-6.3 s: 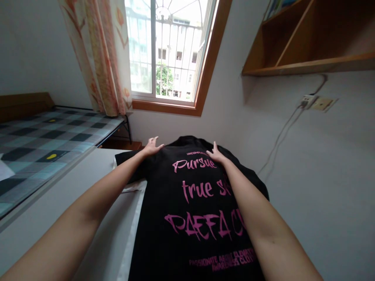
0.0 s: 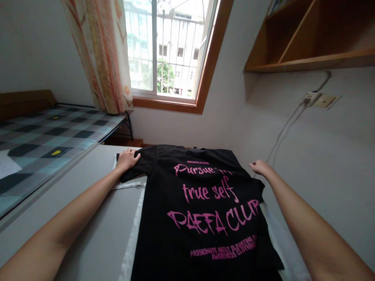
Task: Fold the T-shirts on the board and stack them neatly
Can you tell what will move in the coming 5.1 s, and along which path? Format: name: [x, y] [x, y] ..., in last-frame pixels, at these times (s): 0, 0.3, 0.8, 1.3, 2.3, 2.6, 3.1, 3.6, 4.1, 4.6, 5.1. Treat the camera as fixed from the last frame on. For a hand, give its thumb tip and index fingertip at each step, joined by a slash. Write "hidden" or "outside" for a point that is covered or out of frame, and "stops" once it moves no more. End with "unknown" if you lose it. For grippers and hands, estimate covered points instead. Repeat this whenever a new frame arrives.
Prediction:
black T-shirt with pink lettering: [202, 211] [201, 208] [200, 207] [201, 211] [202, 221] [202, 221] [206, 221] [210, 226] [211, 228] [205, 232] [205, 226]
left hand: [140, 154]/[136, 152] [140, 154]/[136, 152] [140, 154]/[137, 152] [140, 153]/[138, 148] [155, 212]/[142, 214] [155, 207]/[144, 210] [162, 202]/[163, 183] [159, 203]/[161, 191] outside outside [171, 188]/[169, 177]
right hand: [238, 158]/[240, 157] [217, 159]/[221, 154] [217, 156]/[221, 151] [251, 176]/[259, 185] [255, 195]/[256, 180] [253, 201]/[261, 184] unknown

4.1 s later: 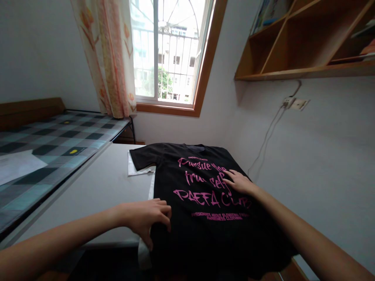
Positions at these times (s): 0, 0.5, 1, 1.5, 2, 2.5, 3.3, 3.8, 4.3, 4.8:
black T-shirt with pink lettering: [208, 199] [204, 201] [204, 202] [201, 204] [176, 199] [171, 193] [172, 191] stops
white T-shirt: [151, 189] [151, 189] [151, 189] [128, 169] [108, 167] [109, 160] stops
left hand: [153, 250]/[170, 233] [150, 235]/[149, 238] [177, 172]/[174, 166] [180, 181]/[177, 168] [160, 175]/[159, 164] [156, 167]/[156, 158] [150, 165]/[150, 159] [158, 173]/[158, 164] unknown
right hand: [223, 179]/[223, 171] [217, 176]/[219, 169] [212, 173]/[216, 166] [210, 175]/[214, 167] [190, 169]/[196, 162] [185, 162]/[191, 157] [192, 161]/[196, 153] [189, 166]/[191, 160] unknown

